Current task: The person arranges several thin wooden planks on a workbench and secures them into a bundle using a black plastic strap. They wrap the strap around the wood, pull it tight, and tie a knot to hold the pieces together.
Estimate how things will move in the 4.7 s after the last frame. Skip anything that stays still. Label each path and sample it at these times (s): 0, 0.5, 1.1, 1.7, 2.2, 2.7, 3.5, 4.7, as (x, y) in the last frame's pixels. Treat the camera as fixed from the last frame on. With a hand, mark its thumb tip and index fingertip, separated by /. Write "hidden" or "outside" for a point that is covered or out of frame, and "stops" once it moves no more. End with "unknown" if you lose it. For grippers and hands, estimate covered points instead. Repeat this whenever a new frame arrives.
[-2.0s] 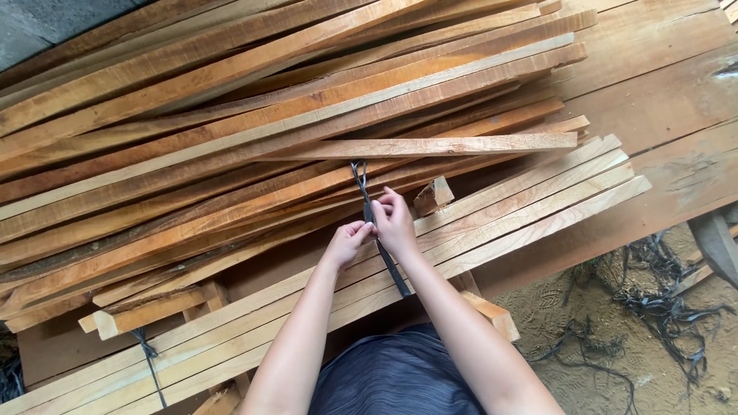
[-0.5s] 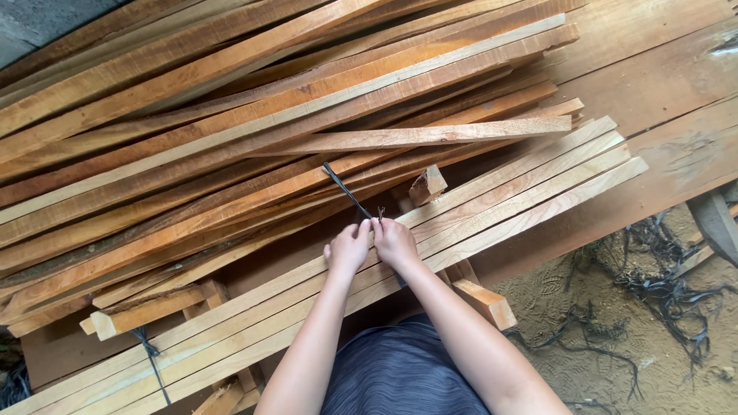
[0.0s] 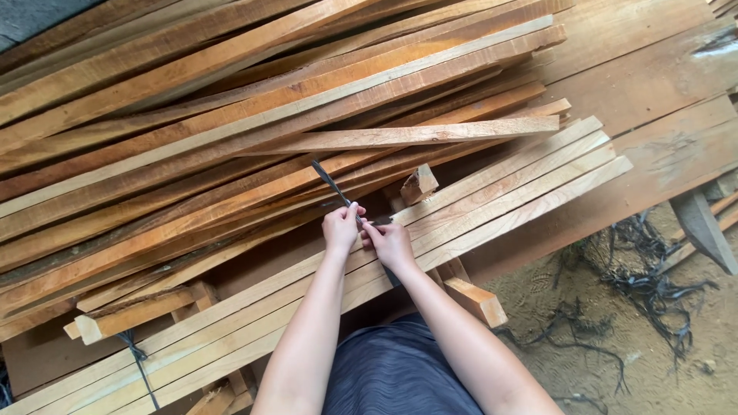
black plastic strap: (364, 222) (369, 226) (367, 221) (364, 230) (360, 225) (361, 241) (365, 236) (374, 231)
left hand: (356, 207)/(363, 212) (364, 224)/(368, 220) (365, 227)/(367, 227) (364, 218)/(363, 223) (364, 214)/(364, 223) (355, 205)/(365, 221) (369, 221)/(370, 231) (363, 207)/(370, 215)
right hand: (363, 228)/(360, 240) (368, 219)/(364, 228) (371, 232)/(365, 219) (368, 234)/(364, 244) (369, 224)/(364, 218) (370, 241)/(367, 244) (372, 239)/(369, 240) (377, 233)/(378, 240)

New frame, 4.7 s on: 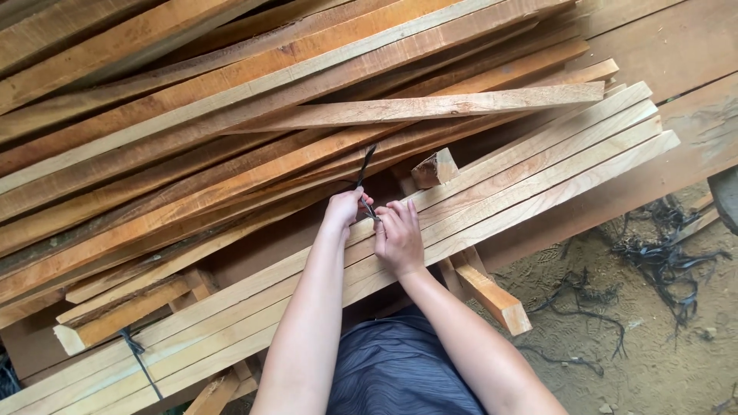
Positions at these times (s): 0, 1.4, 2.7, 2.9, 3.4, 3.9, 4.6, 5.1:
black plastic strap: (371, 214) (362, 225) (368, 211) (366, 207) (354, 200) (358, 207) (365, 211) (365, 210)
left hand: (359, 187)/(367, 196) (370, 215)/(370, 217) (353, 182)/(363, 193) (351, 187)/(360, 193) (352, 184)/(361, 185) (328, 203)/(345, 185) (348, 213)/(354, 207) (359, 196)/(362, 206)
right hand: (375, 218)/(376, 226) (364, 231)/(363, 234) (374, 220)/(369, 224) (371, 208)/(362, 208) (356, 210)/(352, 211) (357, 206)/(355, 219) (358, 208)/(353, 213) (359, 203)/(355, 211)

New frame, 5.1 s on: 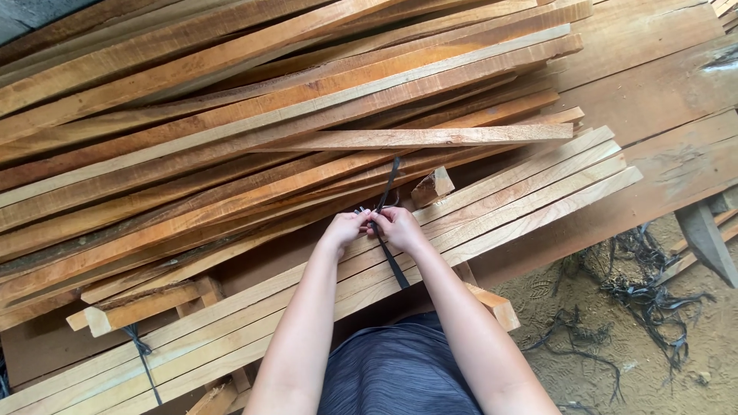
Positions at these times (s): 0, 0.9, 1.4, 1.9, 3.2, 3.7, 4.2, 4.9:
black plastic strap: (376, 225) (377, 214) (373, 225) (370, 225) (374, 234) (373, 235) (378, 230) (423, 360)
left hand: (370, 212)/(372, 222) (372, 220)/(371, 219) (371, 220)/(371, 218) (370, 219)/(371, 216) (364, 212)/(362, 212) (376, 228)/(376, 228) (378, 231)/(378, 231) (324, 249)/(306, 243)
right hand: (372, 217)/(367, 224) (375, 226)/(369, 214) (372, 228)/(372, 229) (369, 233)/(376, 231) (369, 242)/(372, 231) (372, 213)/(373, 215) (368, 204)/(371, 216) (329, 244)/(344, 229)

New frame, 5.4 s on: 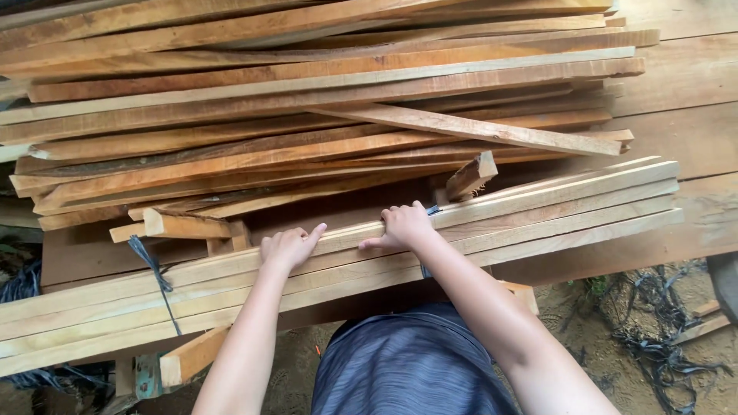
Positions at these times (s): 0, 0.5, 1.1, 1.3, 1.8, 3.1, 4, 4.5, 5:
bundle of thin wooden planks: (344, 265) (344, 289) (336, 302) (339, 304) (336, 310) (352, 293) (353, 291) (316, 303) (307, 306)
left hand: (322, 225)/(310, 242) (322, 268)/(302, 257) (315, 322)/(310, 280) (311, 318)/(307, 281) (327, 311)/(308, 284) (457, 245)/(434, 255) (444, 262)/(434, 256) (345, 311)/(344, 293) (192, 311)/(244, 312)
right hand: (360, 244)/(387, 223) (375, 290)/(394, 246) (388, 319)/(394, 274) (388, 316)/(393, 274) (385, 316)/(388, 271) (483, 245)/(448, 250) (476, 257)/(444, 267) (429, 289)/(375, 320) (225, 319)/(262, 301)

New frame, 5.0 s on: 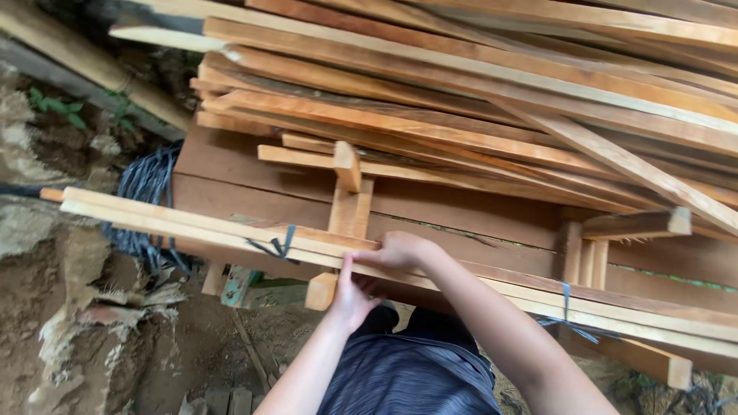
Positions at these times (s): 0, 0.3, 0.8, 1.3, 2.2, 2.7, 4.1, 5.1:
bundle of thin wooden planks: (444, 279) (434, 273) (432, 266) (429, 265) (433, 268) (439, 270) (466, 289) (468, 289)
left hand: (344, 239)/(363, 260) (332, 232)/(365, 247) (337, 240)/(360, 248) (336, 236)/(355, 250) (354, 229)/(359, 255) (455, 310)/(456, 291) (449, 302)/(459, 267) (467, 307)/(470, 265)
right hand: (358, 259)/(380, 256) (354, 252)/(370, 257) (346, 240)/(359, 254) (340, 241)/(355, 250) (418, 252)/(431, 238) (456, 295)/(472, 255) (501, 319)/(509, 276) (500, 315)/(511, 280)

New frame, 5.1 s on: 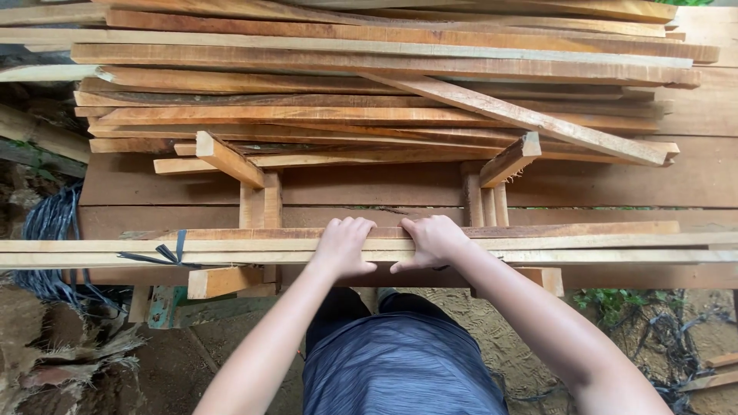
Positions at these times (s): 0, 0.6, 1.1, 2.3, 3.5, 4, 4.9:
bundle of thin wooden planks: (363, 247) (349, 239) (350, 239) (350, 202) (375, 219) (371, 214) (332, 214)
left hand: (374, 266)/(370, 227) (324, 245)/(337, 253) (330, 229)/(345, 237) (358, 221)/(360, 243) (486, 191)/(448, 203) (458, 197)/(455, 181) (260, 229)/(286, 235)
right hand: (396, 263)/(408, 232) (363, 214)/(376, 224) (353, 214)/(364, 237) (372, 188)/(372, 185) (498, 217)/(471, 224) (501, 209)/(476, 227) (300, 203)/(342, 200)

